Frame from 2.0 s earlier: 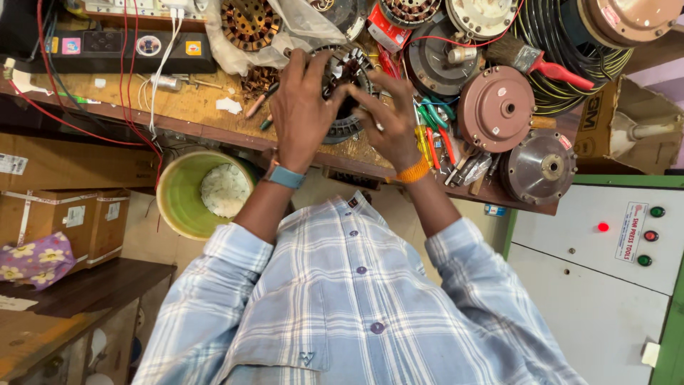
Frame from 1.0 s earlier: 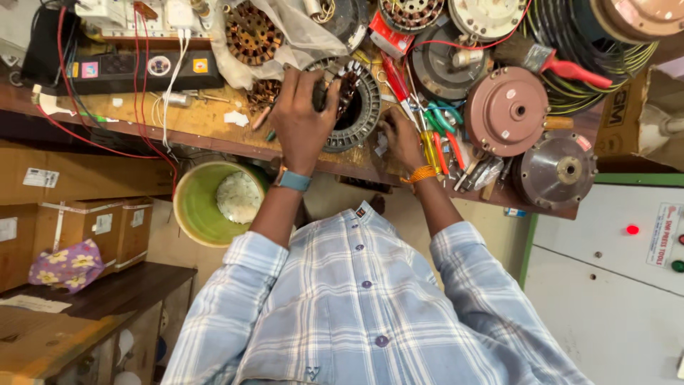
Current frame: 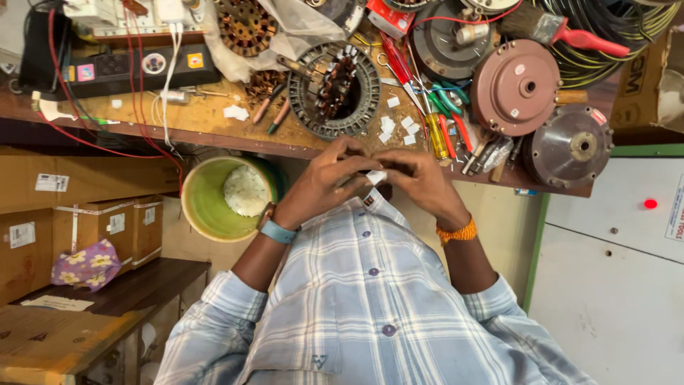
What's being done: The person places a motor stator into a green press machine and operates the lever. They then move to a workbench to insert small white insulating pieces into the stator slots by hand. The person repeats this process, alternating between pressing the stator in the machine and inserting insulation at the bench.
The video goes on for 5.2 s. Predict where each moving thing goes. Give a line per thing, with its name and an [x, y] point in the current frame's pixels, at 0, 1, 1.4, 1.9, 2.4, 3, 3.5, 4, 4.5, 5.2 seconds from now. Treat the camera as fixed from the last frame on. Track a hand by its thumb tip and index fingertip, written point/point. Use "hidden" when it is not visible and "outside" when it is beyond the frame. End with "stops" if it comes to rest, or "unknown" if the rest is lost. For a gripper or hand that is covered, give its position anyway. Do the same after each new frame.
small white insulating piece: [376, 176] [384, 165] [388, 160] [383, 165] [355, 166] [330, 85] hidden hidden hidden hidden
left hand: [368, 180]/[376, 160] [382, 151]/[379, 138] [379, 154]/[372, 150] [374, 180]/[371, 155] [357, 173]/[344, 173] [324, 104]/[309, 68] [327, 92]/[320, 56] [343, 76]/[322, 51] [324, 67]/[309, 57] [310, 65]/[298, 55]
right hand: [386, 169]/[382, 159] [401, 141]/[386, 103] [387, 156]/[391, 150] [389, 162]/[392, 157] [357, 180]/[364, 167] [336, 88]/[338, 86] [337, 69]/[343, 66] [369, 110]/[369, 97] [410, 137]/[408, 132] [446, 142]/[439, 138]

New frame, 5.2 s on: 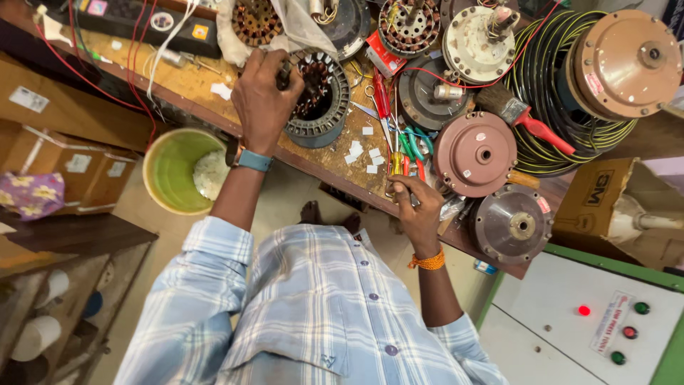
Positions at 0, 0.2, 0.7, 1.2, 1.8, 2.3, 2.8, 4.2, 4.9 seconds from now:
copper-wound stator with shaft: [305, 83] [307, 84] [308, 80] [321, 79] [319, 78] [320, 84] [311, 96] hidden hidden
left hand: [292, 71]/[283, 58] [300, 73]/[284, 59] [306, 82]/[292, 57] [324, 86]/[322, 62] [327, 91]/[322, 63] [329, 99]/[324, 68] [294, 107]/[292, 73] outside outside
right hand: [395, 182]/[391, 177] [398, 185]/[394, 180] [395, 166]/[390, 162] [341, 78]/[341, 57] [358, 110]/[335, 73] [353, 110]/[336, 72] [354, 155]/[340, 134] outside outside

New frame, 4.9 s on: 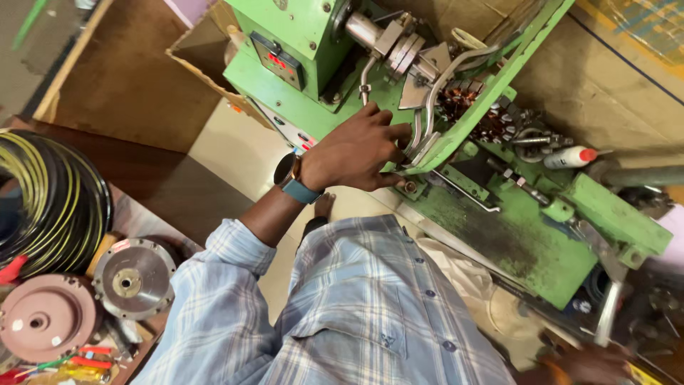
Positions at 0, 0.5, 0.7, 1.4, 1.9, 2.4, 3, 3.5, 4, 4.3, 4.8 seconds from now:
copper-wound stator core: [470, 109] [470, 109] [491, 106] [521, 126] [511, 127] [484, 113] [480, 116] [480, 116] [482, 109] [493, 105] [488, 108]
steel machine lever: [609, 310] [663, 312] [663, 312] hidden hidden hidden [617, 319] [528, 277] [528, 277] hidden hidden
curved steel winding arm with hub: [366, 86] [366, 86] [366, 86] [366, 86] [366, 86] [361, 93] [354, 99] [354, 101] [364, 46] stops
left hand: [399, 184]/[394, 165] [401, 189]/[392, 164] [404, 191]/[399, 170] [470, 140]/[472, 111] [462, 151]/[465, 121] [368, 113]/[389, 90] [376, 115]/[390, 92] [384, 38]/[408, 31] [358, 110]/[369, 145] [275, 92]/[275, 85] [287, 96]/[265, 65]
right hand: [616, 336]/[607, 342] [652, 168]/[652, 156] [486, 108]/[498, 73] [501, 125]/[527, 103] [497, 124]/[524, 103] [479, 113]/[499, 96] [635, 351]/[622, 363] [568, 191]/[591, 179] [464, 111]/[474, 88] [468, 110]/[478, 88] [473, 117]/[480, 90]

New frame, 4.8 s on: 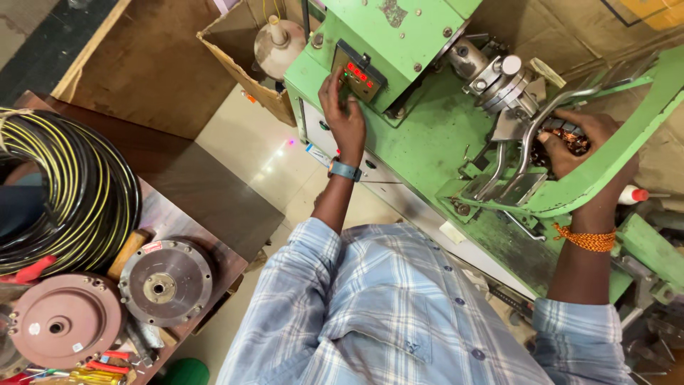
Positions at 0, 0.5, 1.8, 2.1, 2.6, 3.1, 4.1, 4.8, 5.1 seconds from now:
copper-wound stator core: [564, 139] [559, 140] [557, 138] [580, 163] [607, 185] [597, 149] hidden hidden hidden
left hand: [350, 100]/[337, 66] [356, 118]/[346, 76] [330, 97]/[309, 60] outside outside [268, 98]/[277, 106] [313, 234]/[306, 233] [261, 383]/[259, 372] outside
right hand: [550, 146]/[564, 122] [543, 139]/[560, 119] [542, 140]/[560, 123] [554, 153]/[555, 149] [585, 184]/[591, 173] [572, 152]/[589, 137] unknown

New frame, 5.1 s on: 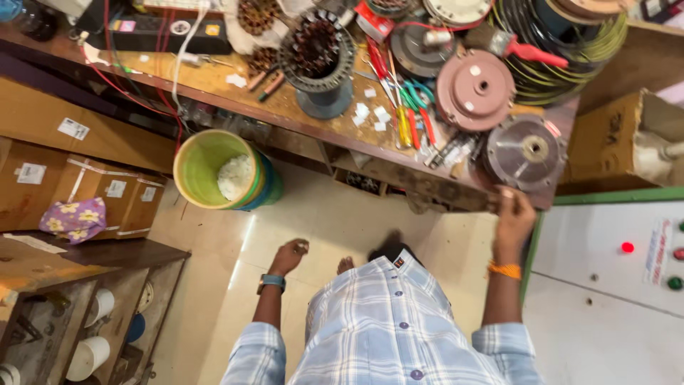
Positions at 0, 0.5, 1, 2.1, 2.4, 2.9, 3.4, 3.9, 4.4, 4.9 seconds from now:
small white insulating piece: hidden hidden hidden [336, 129] [306, 121] [312, 74] hidden hidden hidden hidden
green-handled screwdriver: [407, 96] [407, 96] [407, 96] [407, 96] [407, 96] [407, 96] [407, 96] [407, 96] [407, 96] [389, 87]
left hand: [310, 241]/[312, 236] [283, 137]/[285, 130] [310, 95]/[299, 54] [323, 135]/[325, 107] [308, 131]/[299, 120] [298, 85]/[300, 79] [311, 68]/[313, 34] [323, 54]/[308, 22] [310, 47]/[302, 24] [319, 44]/[309, 29]
right hand: [507, 194]/[502, 192] [374, 120]/[375, 117] [370, 115]/[375, 110] [346, 133]/[349, 129] [310, 124]/[318, 121] [312, 82]/[315, 81] [316, 43]/[319, 39] [393, 80]/[399, 76] [432, 124]/[433, 124] [411, 103]/[418, 86]

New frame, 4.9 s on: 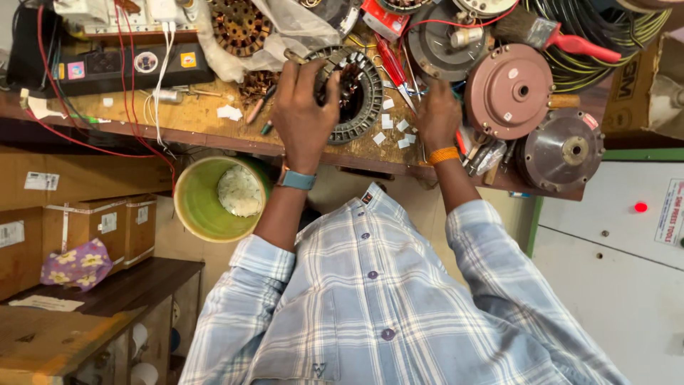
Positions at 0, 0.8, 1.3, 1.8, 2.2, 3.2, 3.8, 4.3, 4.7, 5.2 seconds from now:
small white insulating piece: hidden hidden hidden hidden hidden [360, 168] [344, 187] [340, 173] [348, 188] [347, 165]
green-handled screwdriver: [415, 105] [380, 107] [349, 87] [398, 101] [423, 108] [410, 93] stops
left hand: [334, 75]/[320, 59] [334, 101]/[318, 63] [327, 104]/[316, 85] [329, 108]/[316, 82] [320, 112]/[308, 92] [299, 174]/[286, 149] [339, 202]/[342, 192] [343, 189]/[331, 183] [353, 207]/[341, 201] [342, 172]/[341, 158]
right hand: [426, 98]/[432, 78] [372, 117]/[369, 91] [362, 106]/[356, 85] [348, 103]/[346, 88] [423, 118]/[429, 115] [364, 179]/[358, 169] [354, 187]/[355, 184] [344, 184]/[344, 173] [354, 183]/[352, 177] [354, 176]/[358, 169]

